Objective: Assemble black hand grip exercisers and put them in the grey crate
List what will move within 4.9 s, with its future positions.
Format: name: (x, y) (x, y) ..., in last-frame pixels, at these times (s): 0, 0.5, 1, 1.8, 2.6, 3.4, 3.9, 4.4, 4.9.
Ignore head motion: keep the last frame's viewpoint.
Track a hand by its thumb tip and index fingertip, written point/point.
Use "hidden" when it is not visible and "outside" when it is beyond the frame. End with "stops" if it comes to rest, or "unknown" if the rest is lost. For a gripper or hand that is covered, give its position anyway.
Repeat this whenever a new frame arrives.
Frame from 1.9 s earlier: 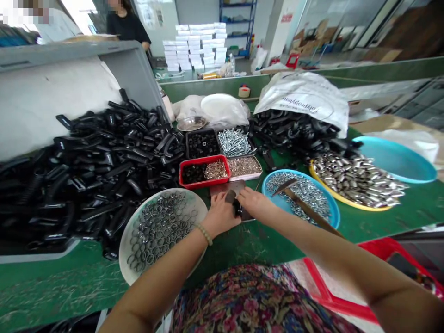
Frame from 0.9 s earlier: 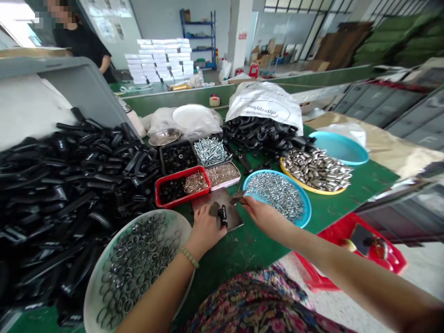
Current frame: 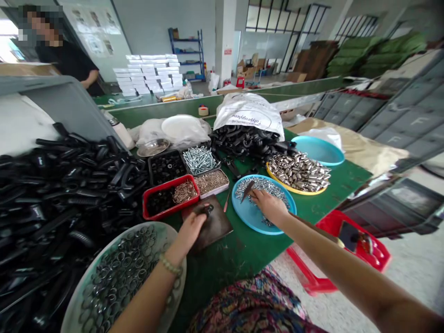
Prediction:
black grip exerciser handle: (204, 215) (201, 220) (203, 229) (201, 220) (208, 231) (205, 255) (202, 263) (188, 235) (197, 235)
black hooked grip exerciser handle: hidden hidden hidden hidden hidden (227, 229) (233, 251) (208, 219) (198, 218)
shiny metal spring: hidden hidden hidden (223, 209) (208, 206) (197, 217) (203, 223) (203, 221) (213, 222)
left hand: (203, 217)/(209, 210) (207, 205)/(197, 201) (210, 216)/(199, 208) (214, 220)/(195, 200) (210, 214)/(212, 212) (200, 222)/(200, 222) (207, 230)/(204, 238) (197, 233)/(198, 222) (180, 195)/(181, 195)
right hand: (257, 196)/(256, 192) (283, 174)/(282, 172) (286, 174)/(286, 172) (226, 204)/(226, 203) (214, 187)/(213, 184) (220, 206)/(217, 215) (203, 215)/(212, 229) (191, 193)/(192, 196) (191, 188)/(188, 188)

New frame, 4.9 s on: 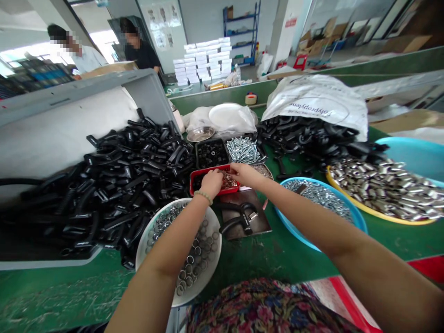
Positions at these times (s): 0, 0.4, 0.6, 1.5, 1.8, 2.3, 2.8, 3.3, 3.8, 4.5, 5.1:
wooden-handled hammer: (333, 220) (333, 220) (333, 220) (333, 224) (305, 229) (288, 232) (339, 220) stops
black grip exerciser handle: (232, 223) (232, 223) (232, 223) (242, 220) (240, 222) (239, 222) (243, 217) (237, 225) stops
black hooked grip exerciser handle: (237, 207) (237, 207) (237, 207) (242, 205) (240, 207) (239, 209) (254, 230) stops
shiny metal spring: (253, 216) (253, 216) (253, 216) (254, 211) (254, 212) (254, 214) (253, 208) (249, 211) (249, 211) (248, 209) (246, 206)
left hand: (223, 182)/(223, 183) (225, 180)/(226, 180) (224, 177)/(226, 176) (246, 213)/(245, 213) (243, 225)/(243, 212) (242, 226)/(241, 206) (245, 220)/(245, 225) (250, 175)/(247, 176) (250, 174)/(250, 177) (252, 170)/(252, 172) (242, 208)/(243, 208)
right hand: (235, 178)/(231, 178) (259, 207)/(259, 210) (258, 207)/(258, 210) (307, 207)/(307, 202) (282, 215)/(278, 211) (267, 214)/(266, 210) (277, 186)/(276, 182) (256, 175)/(256, 175) (260, 186)/(254, 187) (253, 205)/(249, 206) (264, 200)/(257, 191)

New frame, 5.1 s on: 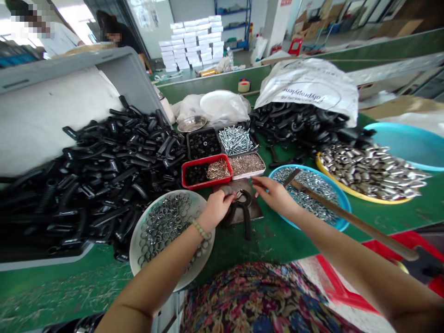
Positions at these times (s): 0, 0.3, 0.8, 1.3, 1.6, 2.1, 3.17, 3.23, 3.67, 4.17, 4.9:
wooden-handled hammer: (330, 205) (330, 205) (331, 206) (279, 203) (273, 197) (278, 208) (289, 207) (288, 206) (290, 210) (281, 215) (320, 202)
left hand: (234, 196)/(235, 196) (238, 201)/(236, 201) (237, 209)/(234, 212) (237, 211)/(238, 204) (236, 211)/(238, 206) (228, 191)/(225, 184) (239, 194)/(240, 192) (239, 197)/(240, 196) (242, 200)/(239, 199) (236, 219)/(234, 206) (205, 172)/(204, 171)
right hand: (255, 188)/(249, 179) (278, 193)/(272, 189) (307, 198)/(308, 191) (269, 197)/(261, 183) (263, 196)/(255, 183) (264, 203)/(256, 190) (279, 203)/(274, 193) (277, 203)/(272, 193) (279, 206)/(273, 198) (270, 211)/(263, 196) (307, 194)/(306, 181)

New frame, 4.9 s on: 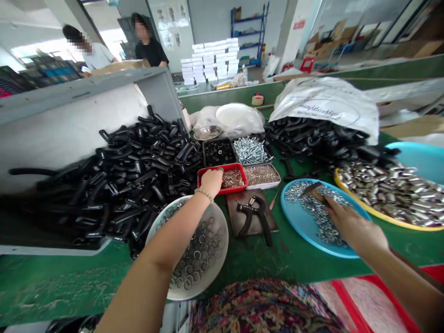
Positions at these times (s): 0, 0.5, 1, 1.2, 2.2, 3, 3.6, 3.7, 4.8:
black grip exerciser handle: (246, 222) (257, 224) (268, 230) (268, 229) hidden (101, 286) stops
black hooked grip exerciser handle: (264, 222) (268, 212) (281, 224) (281, 220) hidden (122, 277) stops
shiny metal spring: (251, 202) (249, 203) (260, 198) (262, 198) hidden (116, 254) stops
silver bolt: hidden hidden hidden hidden hidden (259, 192) (279, 189) (275, 182) (245, 228)
small black adjustment knob: hidden hidden hidden hidden hidden hidden (235, 154) (248, 170) (252, 231)
left hand: (221, 178)/(220, 177) (230, 186)/(231, 185) (252, 208)/(248, 204) (249, 208)/(245, 201) unknown
right hand: (327, 209)/(325, 195) (264, 213)/(269, 213) (276, 213)/(278, 222) (276, 213)/(275, 218) (271, 159)/(271, 163) (261, 194)/(262, 192) (280, 190)/(279, 188) (274, 187)/(274, 183) (256, 229)/(252, 229)

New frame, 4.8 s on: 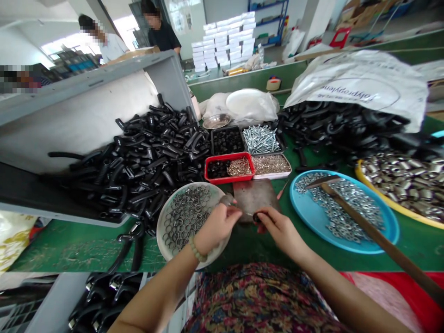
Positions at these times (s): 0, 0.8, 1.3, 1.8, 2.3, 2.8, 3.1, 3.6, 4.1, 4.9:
silver bolt: (250, 215) (313, 206) (357, 200) (289, 209) (282, 200) (274, 201) (252, 201) (254, 201) (264, 210) (266, 207)
small black adjustment knob: (256, 217) (322, 213) (362, 210) (298, 218) (291, 210) (283, 209) (261, 207) (261, 211) (272, 219) (273, 215)
black grip exerciser handle: hidden hidden hidden hidden hidden hidden (138, 225) (206, 206) (241, 213) (249, 214)
left hand: (238, 211)/(238, 204) (309, 202)/(307, 196) (323, 203)/(326, 206) (292, 201)/(291, 199) (269, 199)/(284, 205) (175, 214)/(170, 209) (150, 226)/(141, 224) (207, 189)/(201, 182) (253, 191)/(250, 194) (262, 204)/(251, 194)
right hand: (260, 216)/(257, 216) (326, 217)/(318, 205) (370, 215)/(364, 207) (306, 220)/(293, 212) (295, 211)/(288, 206) (285, 210)/(281, 203) (263, 207)/(261, 201) (267, 214)/(258, 207) (277, 220)/(268, 214) (281, 223)/(269, 214)

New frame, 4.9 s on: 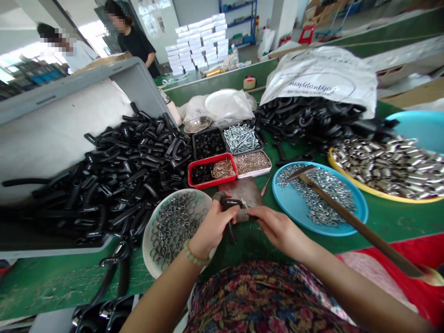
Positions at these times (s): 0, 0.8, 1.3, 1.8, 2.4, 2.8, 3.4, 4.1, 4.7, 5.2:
wooden-handled hammer: (341, 211) (341, 211) (341, 211) (341, 211) (341, 211) (341, 211) (341, 211) (292, 204) (333, 209) (345, 207)
silver bolt: (244, 208) (245, 215) (249, 225) hidden hidden hidden hidden hidden hidden hidden
small black adjustment knob: (251, 215) (252, 223) (255, 230) (251, 219) (245, 206) (244, 207) (246, 207) (244, 206) hidden hidden
black grip exerciser handle: (228, 217) (229, 218) (232, 220) (234, 218) (244, 198) (243, 199) (244, 200) (242, 198) (243, 196) (235, 194)
left hand: (239, 206)/(230, 197) (247, 209)/(238, 204) (249, 228)/(243, 213) (247, 218)/(239, 207) (245, 210)/(248, 196) (242, 209)/(244, 192) (244, 210)/(241, 193) (244, 209)/(241, 194) (243, 199)/(245, 191) (242, 181)/(231, 175)
right hand: (260, 221)/(247, 214) (257, 226)/(247, 220) (258, 229)/(252, 221) (251, 221)/(250, 211) (222, 168)/(222, 169) (232, 168)/(228, 167) (245, 193)/(244, 197) (271, 192)/(267, 185) (310, 187)/(310, 181) (355, 159)/(356, 159)

